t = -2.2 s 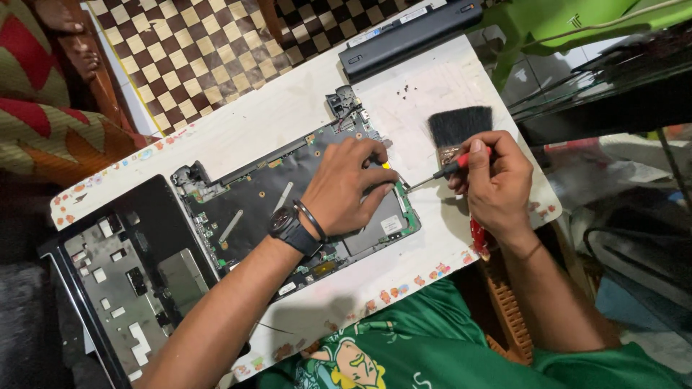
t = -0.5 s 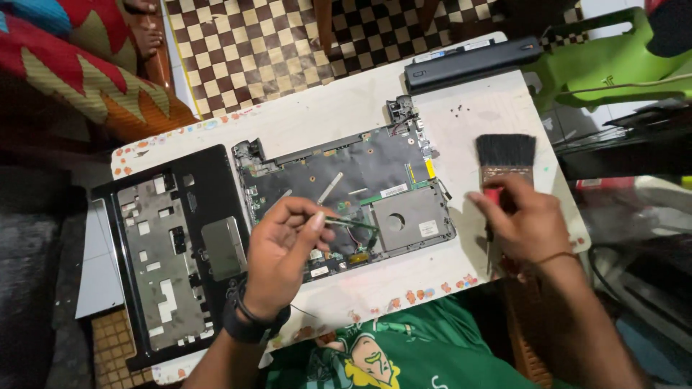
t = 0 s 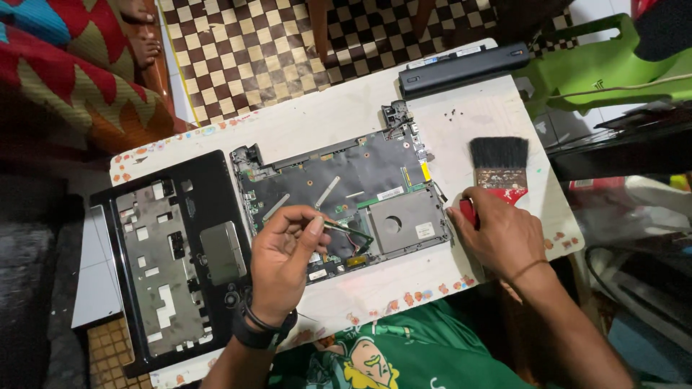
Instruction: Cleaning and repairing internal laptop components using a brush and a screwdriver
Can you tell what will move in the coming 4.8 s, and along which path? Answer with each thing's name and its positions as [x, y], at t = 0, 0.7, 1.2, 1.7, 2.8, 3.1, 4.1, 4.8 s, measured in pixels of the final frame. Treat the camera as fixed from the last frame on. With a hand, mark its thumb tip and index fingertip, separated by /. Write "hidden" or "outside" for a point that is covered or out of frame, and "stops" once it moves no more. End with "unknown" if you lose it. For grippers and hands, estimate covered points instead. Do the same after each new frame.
red and black screwdriver: [469, 216] [462, 234] stops
wide paintbrush with red handle and black bristles: [500, 179] [498, 177] [513, 170] [388, 201] [374, 233] [374, 217] [391, 174] [426, 157]
small green L-shaped circuit board: [349, 231] [297, 241] [290, 233] [305, 213] [282, 189] [280, 187] [342, 214] [359, 179]
left hand: [316, 223]/[318, 217] [291, 214]/[301, 201] [287, 208]/[304, 185] [288, 187]/[301, 172] [281, 192]/[294, 180] [280, 193]/[294, 181] [335, 199]/[347, 182] [369, 214]/[377, 205]
right hand: [454, 213]/[466, 198] [491, 214]/[522, 206] [509, 213]/[516, 218] [415, 241]/[409, 219] [415, 249]/[403, 230] [407, 247]/[395, 224] [369, 222]/[379, 216] [386, 196]/[394, 196]

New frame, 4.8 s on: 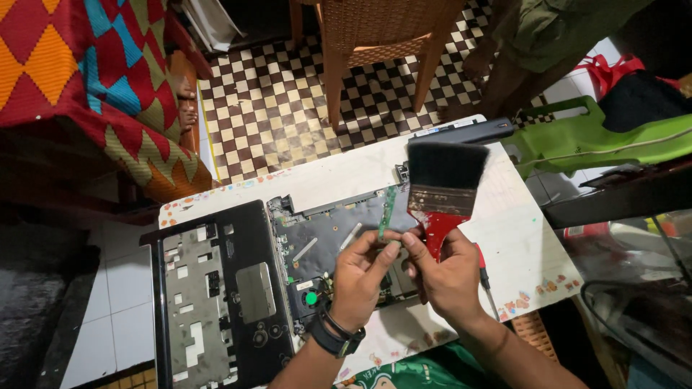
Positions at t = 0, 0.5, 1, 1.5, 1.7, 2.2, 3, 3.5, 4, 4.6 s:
wide paintbrush with red handle and black bristles: [441, 201] [447, 209] [426, 211] [417, 223] [403, 246] [395, 243] [404, 231] [395, 237] stops
small green L-shaped circuit board: [386, 219] [364, 208] [368, 214] [365, 219] [363, 220] [358, 224] [350, 230] stops
left hand: [397, 247]/[402, 240] [364, 231]/[374, 233] [367, 234]/[375, 238] [365, 238]/[366, 224] [359, 239]/[368, 224] [342, 244]/[352, 216] [346, 244]/[349, 239] [342, 252]/[342, 237] stops
right hand: [408, 234]/[414, 235] [457, 242]/[454, 243] [449, 250]/[441, 233] [448, 255]/[435, 238] [435, 274]/[423, 256] [426, 268]/[410, 244] [435, 258]/[421, 240] [428, 264]/[411, 243] [423, 261]/[411, 243] [427, 266]/[410, 242]

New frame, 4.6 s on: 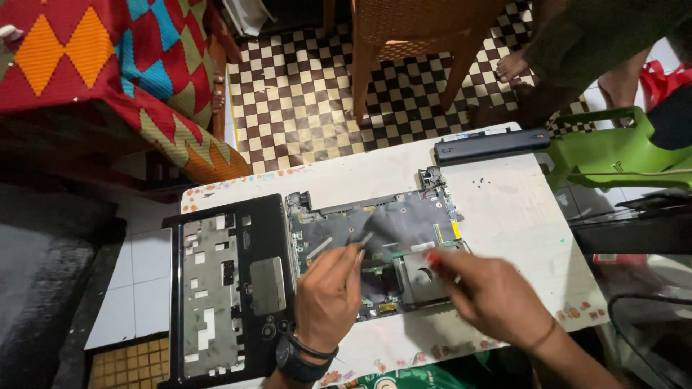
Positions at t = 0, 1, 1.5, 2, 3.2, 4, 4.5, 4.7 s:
wide paintbrush with red handle and black bristles: [411, 244] [430, 228] [413, 231] [420, 234] [420, 223] [422, 221] [409, 236] [400, 253]
small green L-shaped circuit board: [364, 240] [382, 235] [370, 254] [346, 237] [340, 236] stops
left hand: [358, 259]/[360, 246] [388, 263]/[395, 253] [365, 250]/[371, 247] [336, 246]/[338, 248] [331, 246]/[331, 248] [335, 246]/[336, 246] stops
right hand: [442, 280]/[427, 253] [405, 261]/[422, 295] [402, 268]/[416, 287] [437, 268]/[434, 258] [438, 256]/[432, 235] [443, 256]/[436, 235] [431, 268]/[425, 248] [425, 280]/[418, 265]

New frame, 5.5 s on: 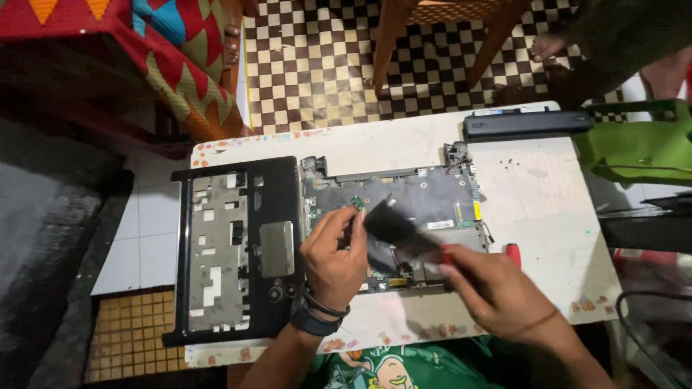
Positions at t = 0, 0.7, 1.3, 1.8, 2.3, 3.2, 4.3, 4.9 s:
wide paintbrush with red handle and black bristles: [419, 247] [461, 196] [445, 216] [425, 229] [428, 236] [413, 232] [429, 183] [400, 230]
small green L-shaped circuit board: [359, 205] [402, 205] [380, 205] [373, 214] [367, 223] hidden [387, 248] [358, 204]
left hand: [360, 215]/[360, 214] [407, 244]/[401, 226] [378, 229]/[384, 228] [373, 236]/[376, 227] [369, 231]/[372, 229] [365, 237]/[357, 251] [369, 241]/[381, 239] [342, 233]/[348, 219]
right hand: [444, 273]/[436, 254] [431, 227]/[447, 249] [456, 247]/[452, 251] [446, 261]/[440, 258] [451, 266]/[439, 241] [432, 258]/[427, 256] [419, 223]/[425, 222] [428, 263]/[415, 237]

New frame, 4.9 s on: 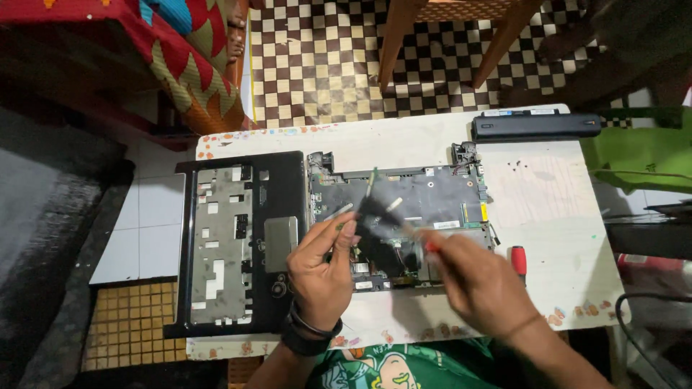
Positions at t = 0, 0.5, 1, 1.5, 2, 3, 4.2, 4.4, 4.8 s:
wide paintbrush with red handle and black bristles: [407, 228] [404, 254] [407, 246] [435, 209] [444, 199] [442, 201] [428, 203] [442, 197] [444, 211]
small green L-shaped circuit board: [365, 200] [370, 208] [375, 203] [375, 209] [375, 211] [391, 249] [367, 215] stops
left hand: [349, 229]/[354, 216] [350, 223]/[360, 215] [354, 225]/[361, 216] [356, 225]/[367, 222] [355, 225]/[366, 222] [366, 226]/[382, 222] [363, 233]/[364, 226] [362, 233]/[362, 228] [363, 234]/[362, 234]
right hand: [434, 261]/[421, 235] [440, 278]/[422, 247] [444, 274]/[425, 243] [468, 247]/[451, 219] [467, 237]/[458, 206] [417, 240]/[429, 253] [446, 245]/[439, 205] [454, 246]/[442, 212] [466, 248]/[456, 220]

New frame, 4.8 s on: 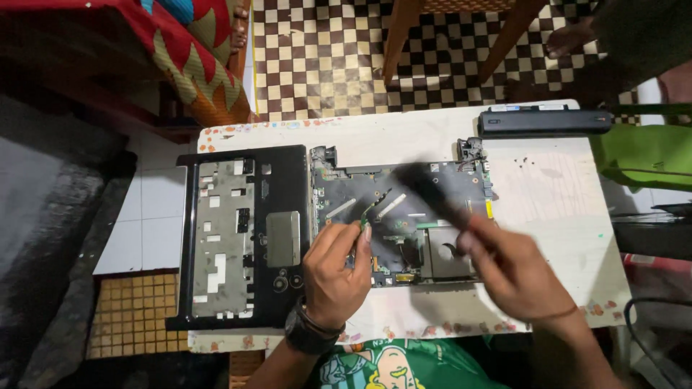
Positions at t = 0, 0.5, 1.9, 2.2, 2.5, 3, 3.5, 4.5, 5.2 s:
wide paintbrush with red handle and black bristles: [448, 210] [433, 202] [427, 211] [440, 240] [439, 241] [451, 192] [410, 229] [456, 187] [421, 219]
small green L-shaped circuit board: [370, 211] [364, 213] [366, 208] [360, 231] [366, 229] [347, 214] [351, 208] [360, 212] [358, 211]
left hand: [365, 232]/[365, 232] [366, 234]/[368, 232] [363, 233]/[364, 225] [343, 235]/[354, 220] [342, 234]/[357, 222] [351, 233]/[353, 223] [352, 235]/[359, 228] [362, 234]/[368, 229] [361, 232]/[364, 228]
right hand: [469, 248]/[460, 219] [460, 250]/[457, 203] [455, 248]/[448, 206] [473, 269]/[455, 224] [474, 275]/[452, 226] [468, 236]/[470, 192] [447, 261]/[429, 221] [467, 230]/[477, 187] [454, 258]/[443, 213]

